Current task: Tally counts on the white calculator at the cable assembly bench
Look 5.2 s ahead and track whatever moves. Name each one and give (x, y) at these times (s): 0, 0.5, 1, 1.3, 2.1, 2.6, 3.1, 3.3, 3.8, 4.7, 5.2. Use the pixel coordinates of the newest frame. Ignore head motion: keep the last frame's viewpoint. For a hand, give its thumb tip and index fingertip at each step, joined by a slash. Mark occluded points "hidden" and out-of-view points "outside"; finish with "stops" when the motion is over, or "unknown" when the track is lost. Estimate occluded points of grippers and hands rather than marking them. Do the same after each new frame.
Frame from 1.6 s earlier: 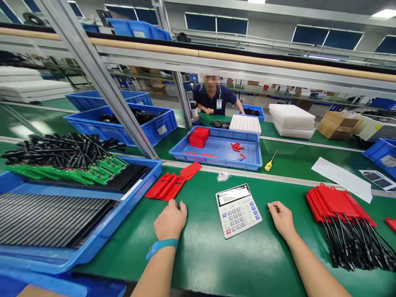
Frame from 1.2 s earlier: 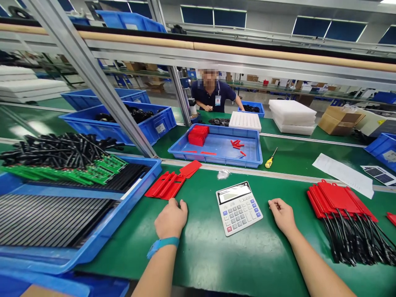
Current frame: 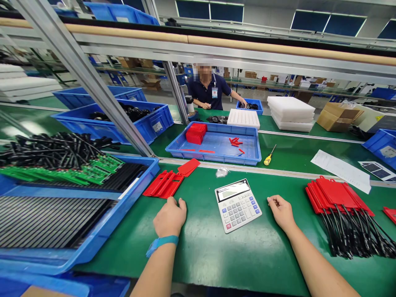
right hand: (268, 198)/(268, 202) (268, 199)/(268, 203) (232, 242)/(231, 228) (222, 252)/(225, 228) (230, 230)/(235, 212) (230, 232)/(238, 212) (224, 226)/(231, 208) (225, 230)/(232, 209) (233, 232)/(238, 213) (239, 228)/(244, 208) (264, 209)/(262, 202)

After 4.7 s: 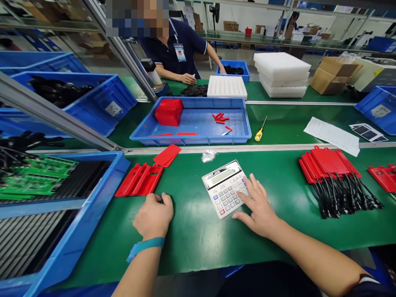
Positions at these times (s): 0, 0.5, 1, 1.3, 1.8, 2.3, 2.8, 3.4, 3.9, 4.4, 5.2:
white calculator: (227, 188) (227, 188) (227, 188) (226, 199) (215, 162) (213, 192) (203, 189) (203, 189) (203, 189) (203, 189) (207, 189)
right hand: (233, 216)/(236, 194) (258, 193)/(256, 185) (255, 175)/(251, 174) (230, 170)/(235, 172) (240, 155)/(238, 158) (224, 166)/(226, 169) (221, 197)/(215, 188) (210, 224)/(213, 198) (197, 227)/(202, 199) (199, 211)/(204, 190) (210, 165)/(211, 163)

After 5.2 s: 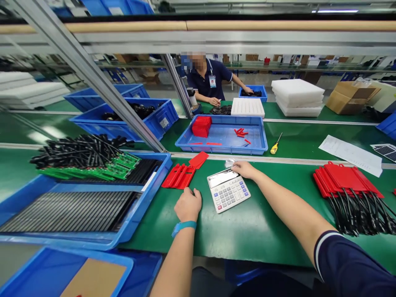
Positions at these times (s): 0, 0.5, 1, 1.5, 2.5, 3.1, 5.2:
white calculator: (228, 190) (247, 131) (262, 132) (262, 133) (264, 136) (238, 193) (240, 193)
right hand: (233, 170)/(233, 168) (261, 127)/(261, 128) (272, 117)/(275, 121) (271, 117)/(275, 121) (276, 125)/(276, 127) (242, 173)/(239, 171) (279, 189)/(276, 188)

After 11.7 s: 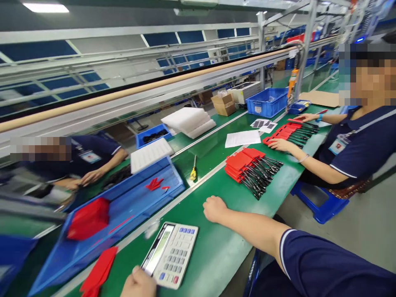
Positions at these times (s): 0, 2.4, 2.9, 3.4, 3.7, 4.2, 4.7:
left hand: (139, 267)/(142, 280) outside outside outside outside outside outside

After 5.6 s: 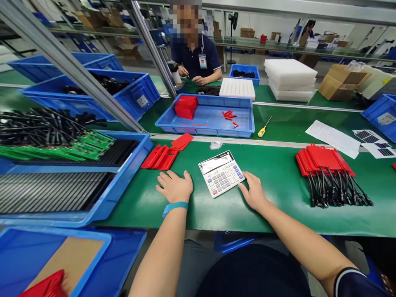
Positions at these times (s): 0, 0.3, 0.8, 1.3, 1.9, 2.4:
right hand: (240, 184)/(241, 173) (239, 184)/(240, 174) (219, 193)/(223, 178) (220, 188)/(226, 175) (226, 188)/(232, 175) (220, 197)/(225, 180)

